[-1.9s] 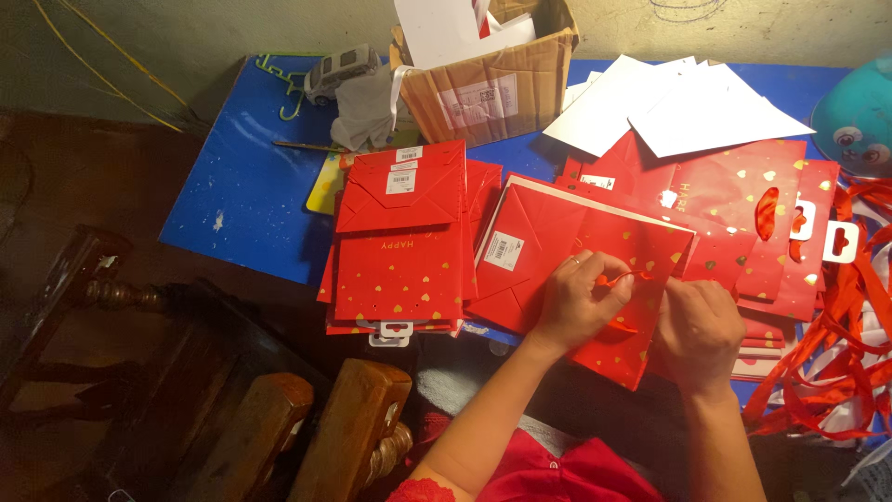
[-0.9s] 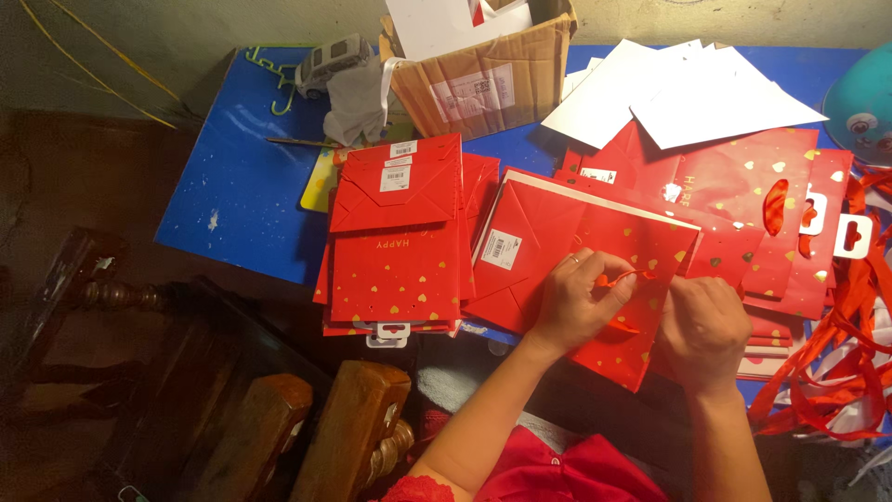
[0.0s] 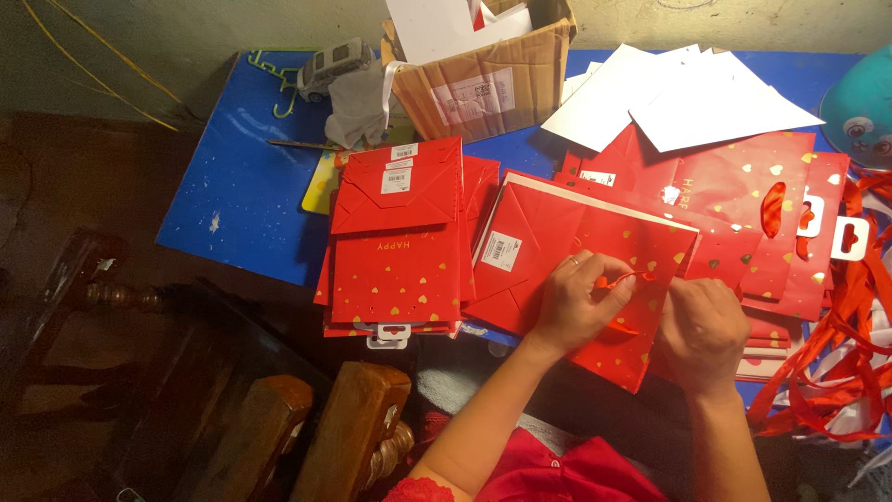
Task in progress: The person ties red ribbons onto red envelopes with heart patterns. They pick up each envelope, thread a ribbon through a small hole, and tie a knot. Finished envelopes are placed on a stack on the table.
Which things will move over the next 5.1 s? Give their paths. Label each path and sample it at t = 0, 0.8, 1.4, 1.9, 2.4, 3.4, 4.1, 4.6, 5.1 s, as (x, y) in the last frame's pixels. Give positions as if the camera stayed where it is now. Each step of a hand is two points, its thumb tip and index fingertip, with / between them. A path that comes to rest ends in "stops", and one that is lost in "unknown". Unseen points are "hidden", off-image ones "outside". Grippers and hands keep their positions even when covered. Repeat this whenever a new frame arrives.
red satin ribbon: (602, 283) (602, 280) (602, 282) (602, 283) (602, 284) (601, 286) (606, 281) (604, 285) (623, 278)
left hand: (633, 279)/(621, 275) (634, 277)/(622, 272) (633, 278)/(621, 273) (633, 279)/(622, 275) (631, 279)/(619, 275) (629, 283)/(616, 281) (630, 270)/(618, 270) (631, 275)/(617, 272) (654, 286)/(646, 250)
right hand: (667, 291)/(667, 278) (668, 289)/(668, 275) (668, 288)/(667, 277) (667, 291)/(667, 277) (665, 292)/(665, 278) (664, 295)/(663, 277) (736, 316)/(740, 288) outside outside

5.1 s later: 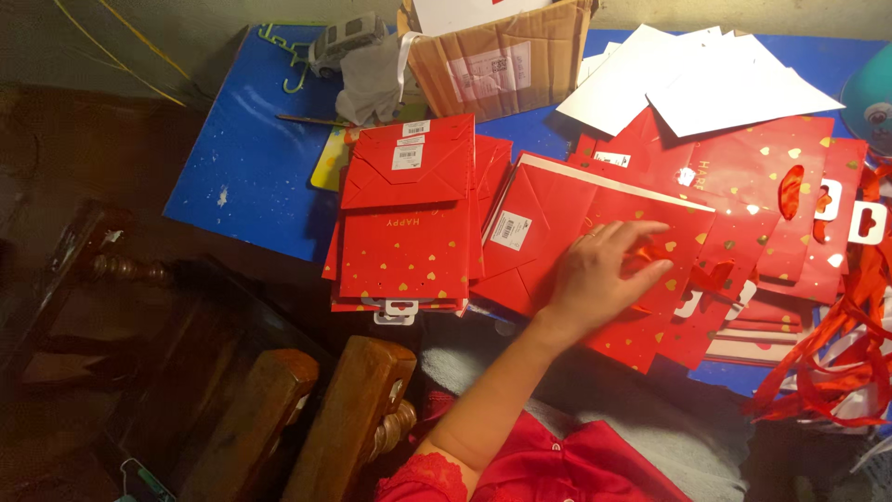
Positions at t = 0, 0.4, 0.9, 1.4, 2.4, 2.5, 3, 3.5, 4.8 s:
red satin ribbon: (634, 259) (643, 280) (641, 275) (636, 271) (636, 276) (635, 276) (634, 276) (637, 272) (635, 268)
left hand: (666, 267)/(659, 231) (678, 270)/(678, 252) (671, 264)/(664, 257) (662, 257)/(654, 248) (672, 269)/(663, 261) (669, 263)/(661, 258) (667, 269)/(660, 261) (664, 260)/(653, 257) (643, 250)/(636, 241)
right hand: outside/(695, 480) (725, 326)/(736, 305) (695, 282)/(704, 284) (702, 285)/(711, 286) (697, 287)/(705, 284) (695, 285)/(705, 283) (696, 282)/(705, 285) (693, 280)/(701, 282) (678, 273)/(686, 275)

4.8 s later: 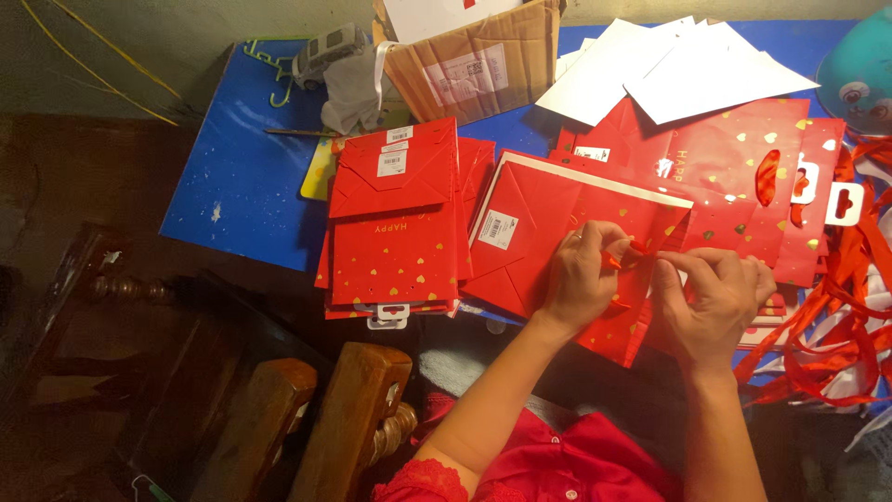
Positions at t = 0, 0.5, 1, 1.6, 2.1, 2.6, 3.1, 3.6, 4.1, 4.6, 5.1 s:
red paper gift bag with gold hearts: (574, 258) (578, 261) (582, 259) (577, 235) stops
red satin ribbon: (613, 261) (612, 261) (535, 257) (522, 251) (514, 253) (514, 257) (516, 257) (515, 258) (519, 241) stops
left hand: (620, 242)/(612, 234) (623, 248)/(615, 236) (424, 182)/(413, 170) (638, 257)/(631, 250) (635, 258)/(628, 250) (641, 265)/(622, 256) (637, 266)/(623, 258) (638, 270)/(623, 262) (641, 275)/(629, 266) stops
right hand: (656, 264)/(665, 265) (658, 262)/(675, 268) (668, 264)/(680, 267) (681, 272)/(669, 253) (669, 251)/(681, 226) (648, 277)/(651, 251) (650, 288)/(657, 249) (651, 275)/(657, 260) (678, 264)/(683, 256) (661, 282)/(668, 267) (658, 278)/(675, 255)

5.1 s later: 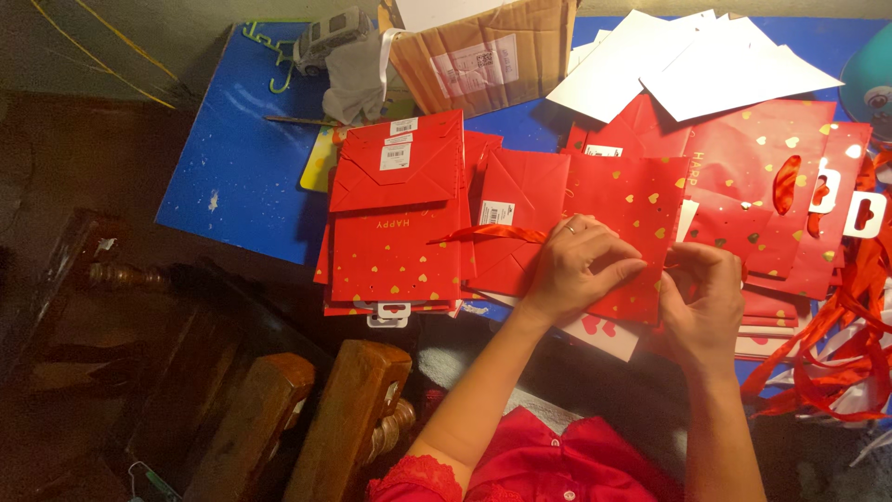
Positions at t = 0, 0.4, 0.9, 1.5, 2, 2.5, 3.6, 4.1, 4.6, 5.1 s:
right hand: (661, 273)/(680, 250) (661, 270)/(665, 264) (669, 268)/(675, 263) (662, 267)/(670, 261) (663, 267)/(669, 265) (663, 271)/(670, 268) (670, 276)/(668, 266) (666, 275)/(665, 269) (656, 273)/(661, 259) (668, 263)/(676, 260)

